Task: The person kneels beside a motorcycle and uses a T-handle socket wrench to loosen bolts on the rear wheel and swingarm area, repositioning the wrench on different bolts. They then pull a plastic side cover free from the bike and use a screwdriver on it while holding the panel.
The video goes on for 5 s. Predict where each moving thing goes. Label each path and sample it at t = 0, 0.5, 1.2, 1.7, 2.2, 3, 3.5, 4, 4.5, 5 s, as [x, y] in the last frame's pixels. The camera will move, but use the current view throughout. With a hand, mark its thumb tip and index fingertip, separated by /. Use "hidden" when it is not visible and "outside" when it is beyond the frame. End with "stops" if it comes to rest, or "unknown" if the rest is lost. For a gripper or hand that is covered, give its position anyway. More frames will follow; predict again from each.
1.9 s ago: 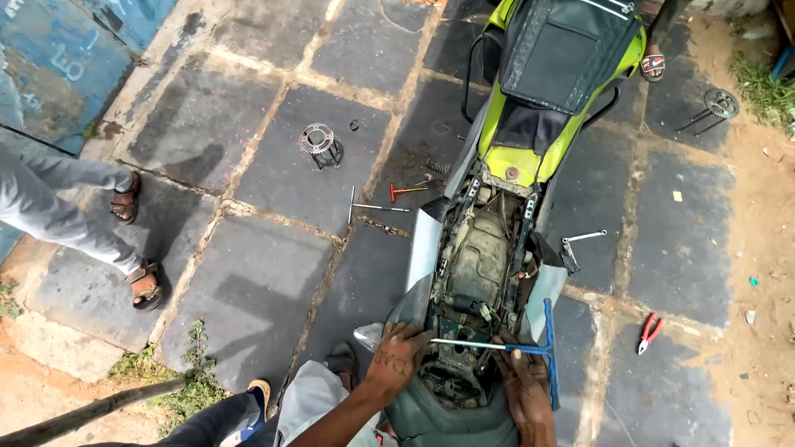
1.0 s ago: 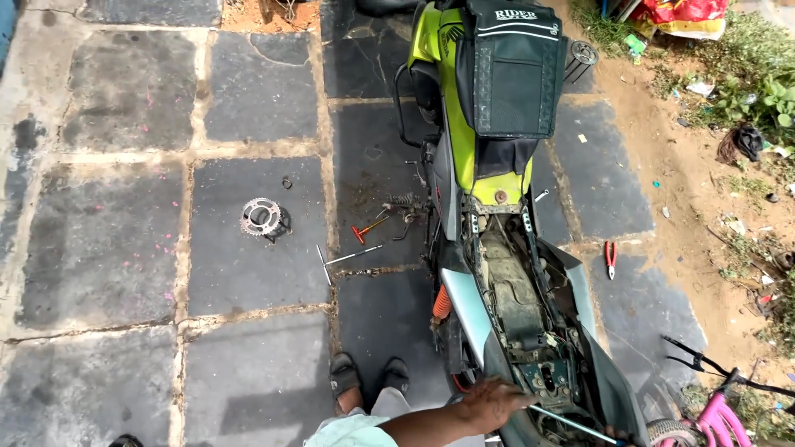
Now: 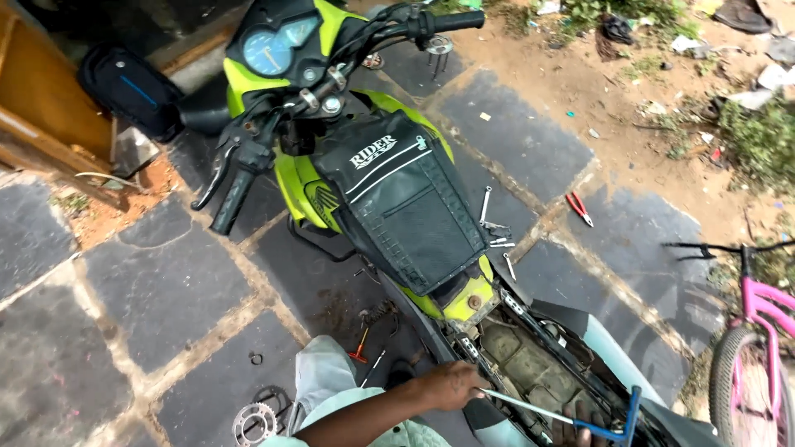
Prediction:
blue T-handle socket wrench: [569, 421] [429, 446] [335, 355] [359, 334] [330, 337] [302, 314] [325, 321] [332, 322] [332, 320] [322, 322]
left hand: [482, 400]/[487, 395] [382, 382]/[392, 377] [312, 326]/[316, 323] [333, 317]/[335, 316] [318, 316]/[326, 316] [343, 274]/[350, 275] [362, 292]/[374, 284] [368, 292]/[380, 285] [366, 294]/[379, 284] [285, 342]/[328, 322]
right hand: [584, 431]/[591, 414] outside [340, 358]/[344, 355] [362, 338]/[368, 335] [328, 339]/[339, 340] [264, 343]/[281, 327] [304, 337]/[317, 335] [314, 340]/[324, 338] [316, 339]/[323, 333] [313, 339]/[318, 334]

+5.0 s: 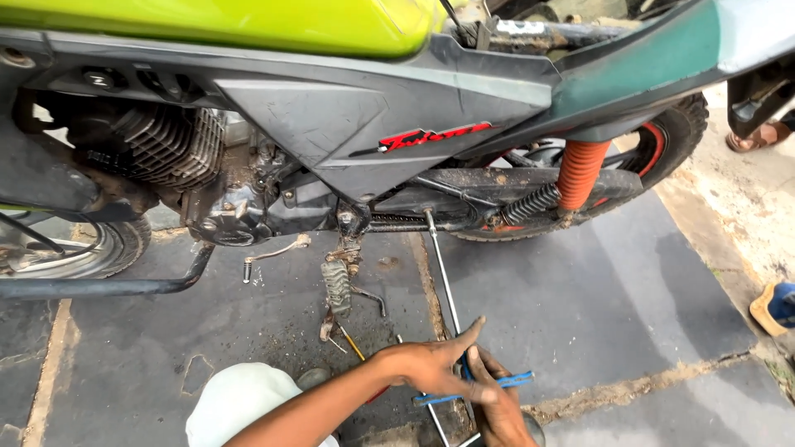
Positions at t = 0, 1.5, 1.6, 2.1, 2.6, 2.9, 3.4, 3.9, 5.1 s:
left hand: [482, 396]/[469, 303] [482, 392]/[484, 383] [482, 392]/[481, 384] [475, 362]/[469, 318] [471, 351]/[471, 349] [471, 344]/[468, 343] [472, 347]/[468, 350] [473, 344]/[468, 349] [470, 336]/[469, 340]
right hand: [473, 356]/[462, 350] [498, 348]/[500, 371] [494, 349]/[493, 374] [492, 349]/[489, 377] [445, 361]/[458, 373] [507, 381]/[471, 408] [483, 387]/[474, 392] [477, 390]/[493, 379] [463, 385]/[482, 373]

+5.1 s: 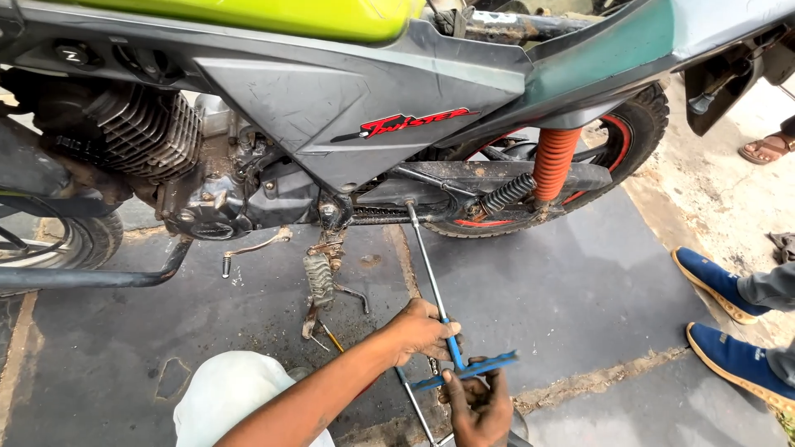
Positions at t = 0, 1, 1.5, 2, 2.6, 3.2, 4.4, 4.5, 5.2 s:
left hand: [455, 325]/[454, 330] [453, 326]/[451, 330] [453, 322]/[451, 326] [451, 321]/[450, 323] [452, 317]/[451, 321] [451, 311]/[452, 318] [446, 303]/[447, 314] stops
right hand: [450, 374]/[469, 361] [462, 372]/[455, 387] [445, 379]/[464, 373] [443, 383]/[455, 375] [447, 377]/[469, 363] [464, 372]/[449, 384] [453, 376]/[443, 374] [445, 378]/[452, 369] [449, 377]/[451, 372]

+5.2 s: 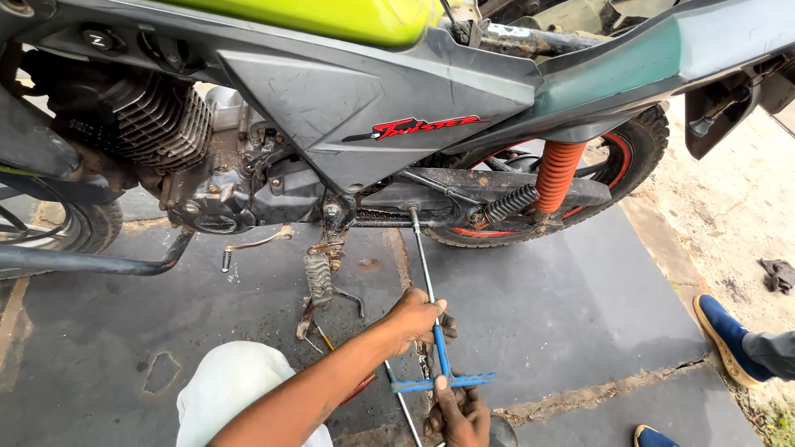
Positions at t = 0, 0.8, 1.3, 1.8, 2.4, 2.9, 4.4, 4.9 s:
left hand: [443, 301]/[443, 314] [441, 299]/[441, 313] [441, 297]/[441, 310] [439, 295]/[439, 306] [439, 291]/[441, 303] [437, 291]/[437, 301] stops
right hand: [445, 379]/[446, 375] [451, 379]/[432, 392] [439, 387]/[454, 365] [458, 382]/[428, 390] [440, 383]/[448, 362] [454, 375]/[435, 385] [438, 382]/[461, 368] [432, 383]/[450, 368]

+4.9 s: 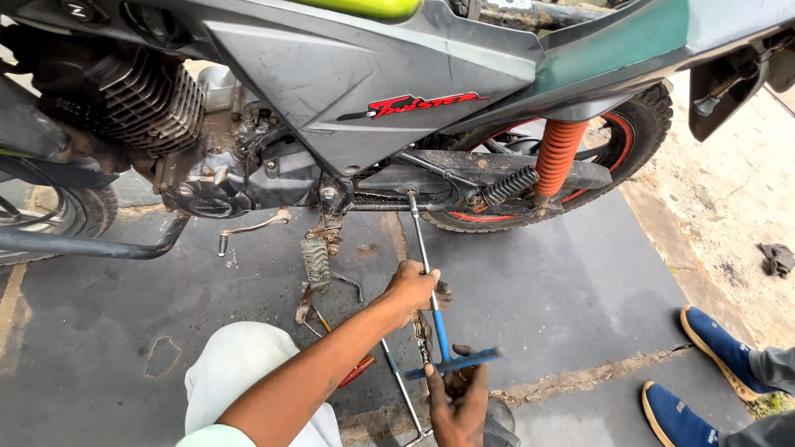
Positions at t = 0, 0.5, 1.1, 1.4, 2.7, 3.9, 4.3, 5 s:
left hand: [437, 272]/[439, 281] [439, 271]/[443, 279] [438, 268]/[442, 278] [437, 269]/[441, 278] [436, 260]/[440, 267] [429, 248]/[432, 253] [432, 244]/[434, 246] [440, 258]/[420, 254]
right hand: [434, 364]/[451, 350] [452, 367]/[431, 376] [476, 369]/[436, 380] [437, 370]/[455, 371] [439, 360]/[446, 357] [452, 375]/[456, 373] [456, 371]/[464, 362] [449, 380]/[440, 362]

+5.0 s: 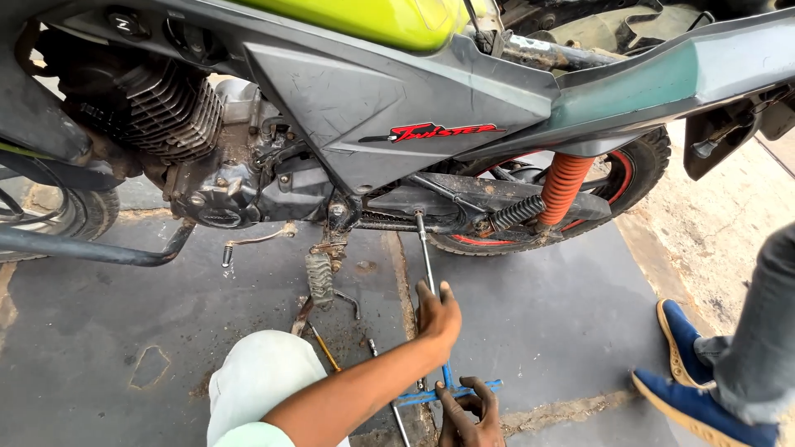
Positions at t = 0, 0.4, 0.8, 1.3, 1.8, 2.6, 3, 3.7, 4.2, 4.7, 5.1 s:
left hand: [443, 279]/[422, 274] [443, 289]/[456, 307] [436, 262]/[448, 280] [431, 270]/[447, 284] [433, 269]/[443, 284] [434, 260]/[441, 270] [429, 256]/[432, 264] [427, 264]/[438, 274] [436, 275]/[437, 279] [437, 271]/[438, 272] [446, 282]/[445, 285]
right hand: [449, 404]/[441, 385] [466, 400]/[474, 398] [430, 435]/[428, 413] [481, 391]/[481, 394] [401, 431]/[408, 415] [393, 446]/[389, 424] [444, 413]/[453, 404] [466, 396]/[489, 394] [406, 428]/[407, 408] [466, 390]/[482, 394] [411, 435]/[400, 425]

